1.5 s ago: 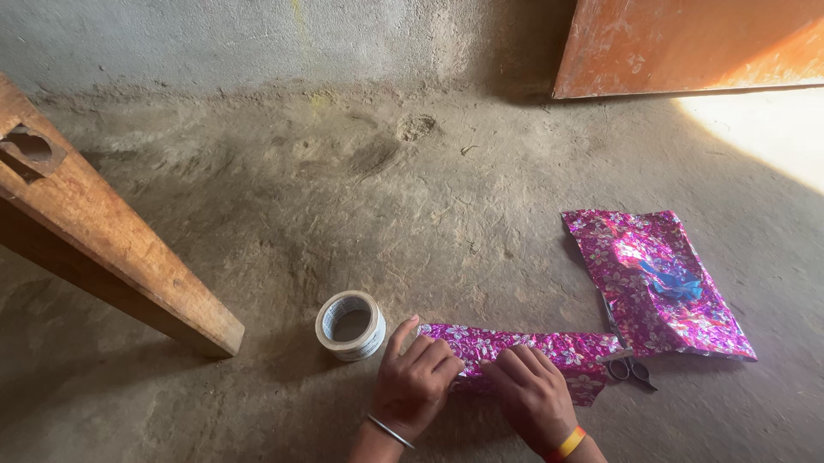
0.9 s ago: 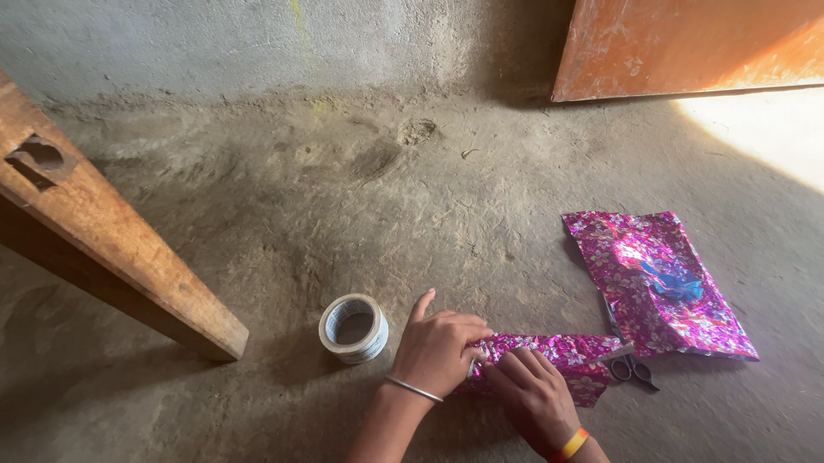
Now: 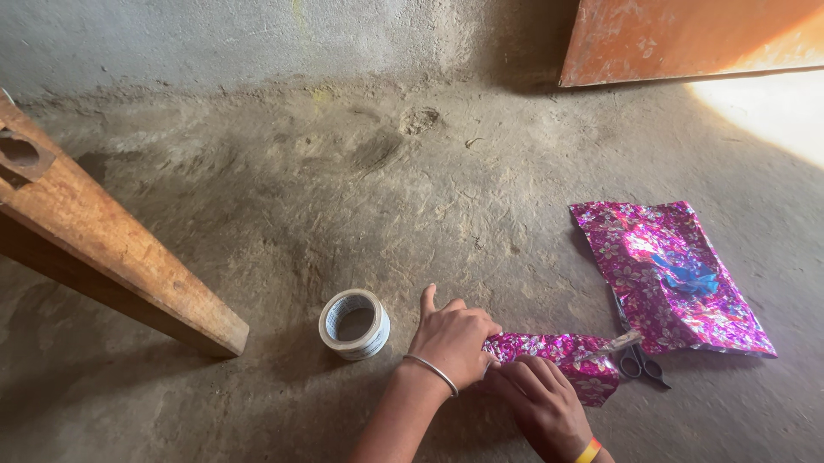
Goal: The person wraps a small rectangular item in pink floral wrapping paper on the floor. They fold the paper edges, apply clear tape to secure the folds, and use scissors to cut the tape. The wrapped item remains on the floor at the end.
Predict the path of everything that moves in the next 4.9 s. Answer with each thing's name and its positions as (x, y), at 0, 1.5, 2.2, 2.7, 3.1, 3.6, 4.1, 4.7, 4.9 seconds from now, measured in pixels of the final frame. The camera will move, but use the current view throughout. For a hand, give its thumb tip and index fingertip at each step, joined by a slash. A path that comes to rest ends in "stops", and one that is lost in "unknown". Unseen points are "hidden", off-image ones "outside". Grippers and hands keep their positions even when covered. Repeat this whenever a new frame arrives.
left hand: (491, 361)/(496, 336) (495, 358)/(499, 332) (526, 365)/(502, 333) (508, 366)/(503, 331) (509, 365)/(504, 333) (506, 364)/(501, 333) stops
right hand: (509, 398)/(490, 371) (573, 394)/(551, 371) (569, 395)/(548, 375) (569, 393)/(550, 377) (546, 378)/(542, 364) (511, 389)/(510, 381) (528, 393)/(528, 383) (527, 383)/(521, 373) (527, 383)/(521, 373)

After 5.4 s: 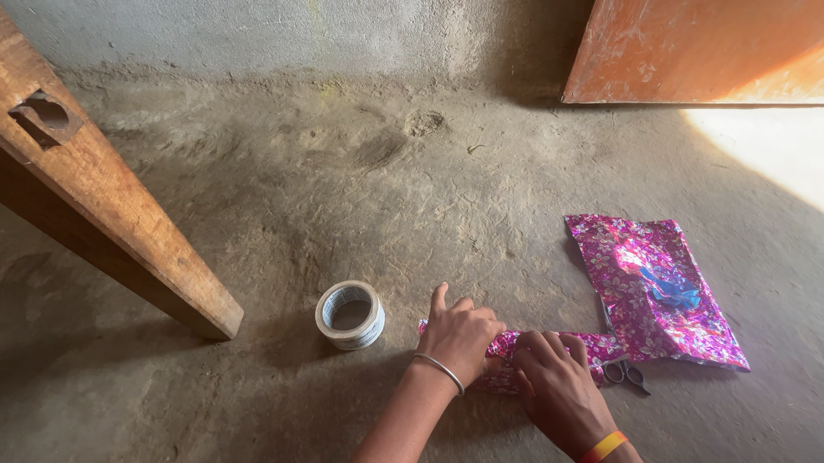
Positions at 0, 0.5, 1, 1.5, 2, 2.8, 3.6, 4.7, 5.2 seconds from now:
box wrapped in pink floral paper: (516, 358) (518, 359) (517, 359) (517, 362) (517, 360) (504, 337) (506, 328) hidden hidden
left hand: (494, 362)/(498, 336) (496, 364)/(499, 336) (497, 364)/(499, 338) (496, 364)/(493, 342) (495, 366)/(499, 335) (483, 304)/(498, 292) (471, 286)/(496, 277) outside outside
right hand: (515, 376)/(513, 360) (514, 376)/(515, 361) (512, 370)/(511, 347) (515, 365)/(509, 336) (531, 365)/(517, 330) (559, 364)/(563, 324) (511, 372)/(518, 314) outside outside

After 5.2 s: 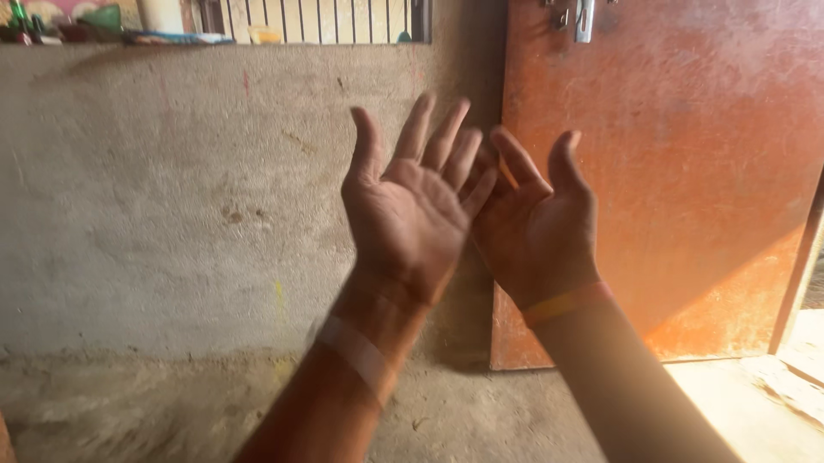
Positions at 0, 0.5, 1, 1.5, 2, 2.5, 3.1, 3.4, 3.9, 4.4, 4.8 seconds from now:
left hand: (354, 122)/(430, 100) (332, 116)/(427, 22) (515, 79)/(471, 7) (512, 103)/(480, 6) (516, 101)/(481, 5) (446, 295)/(425, 208) outside/(433, 436) outside/(436, 457) outside outside outside
right hand: (573, 134)/(485, 129) (693, 71)/(581, 12) (517, 80)/(517, 1) (510, 122)/(496, 23) (492, 117)/(478, 19) (448, 299)/(434, 211) outside/(439, 444) outside outside outside outside

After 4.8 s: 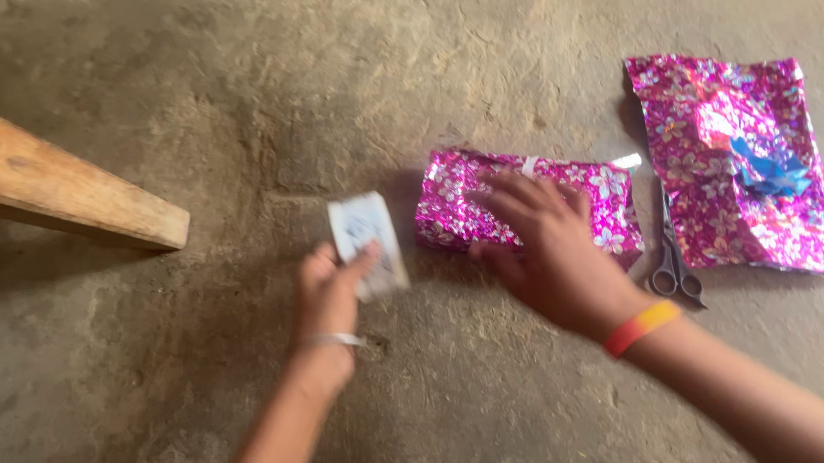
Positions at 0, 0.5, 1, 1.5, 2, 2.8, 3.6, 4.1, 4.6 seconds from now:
roll of clear tape: (368, 246) (441, 297) (483, 344) (501, 342) (501, 336) (507, 339) (523, 205) (520, 203) (540, 210)
left hand: (377, 246)/(376, 243) (442, 286)/(457, 293) (476, 323)/(494, 312) (493, 348)/(504, 327) (481, 326)/(500, 324) (486, 323)/(506, 318) (486, 194)/(505, 186) (481, 193)/(499, 187) (501, 206)/(520, 189)
right hand: (468, 256)/(462, 191) (482, 277)/(467, 254) (497, 341)/(484, 302) (529, 308)/(522, 277) (531, 312)/(519, 275) (530, 307)/(517, 277) (543, 189)/(536, 151) (533, 182)/(524, 152) (555, 184)/(539, 153)

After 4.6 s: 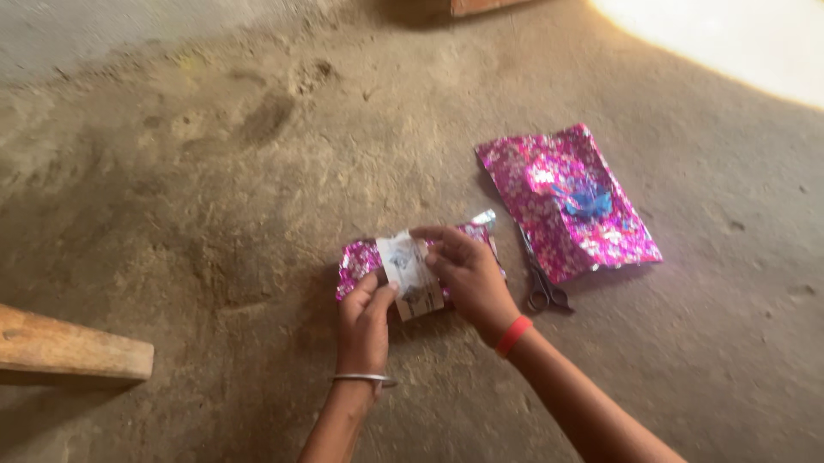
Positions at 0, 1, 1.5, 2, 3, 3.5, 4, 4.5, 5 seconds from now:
roll of clear tape: (409, 275) (417, 278) (414, 276) (404, 277) (395, 285) (399, 291) (401, 296) stops
left hand: (394, 278)/(408, 262) (404, 290)/(414, 272) (397, 285)/(409, 279) (424, 285)/(422, 267) (431, 299)/(425, 276) (436, 296)/(430, 279) (436, 297)/(429, 275) (438, 301)/(433, 280) (438, 301)/(436, 286)
right hand: (427, 254)/(412, 234) (445, 271)/(430, 249) (441, 274)/(428, 251) (436, 285)/(434, 271) (441, 295)/(430, 280) (438, 292)/(429, 272) (436, 294)/(431, 275) (436, 291)/(432, 275) (437, 294)/(440, 288)

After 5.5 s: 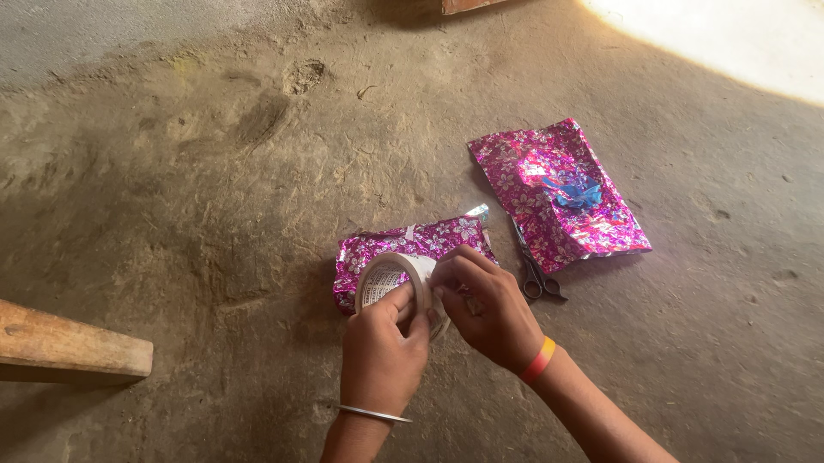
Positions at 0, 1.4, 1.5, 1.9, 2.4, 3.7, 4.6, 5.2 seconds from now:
roll of clear tape: (400, 296) (402, 300) (404, 301) (398, 297) (426, 318) (421, 341) (402, 361) (393, 349)
left hand: (432, 306)/(433, 293) (435, 318)/(435, 286) (436, 319)/(435, 283) (415, 310)/(418, 280) (432, 321)/(435, 287) (419, 315)/(417, 297) (385, 333)/(392, 325) (395, 326)/(394, 312)
right hand: (438, 291)/(439, 284) (442, 282)/(442, 279) (446, 280)/(446, 277) (429, 287)/(427, 277) (446, 276)/(443, 270) (425, 294)/(429, 293) (411, 334)/(403, 320) (407, 326)/(398, 313)

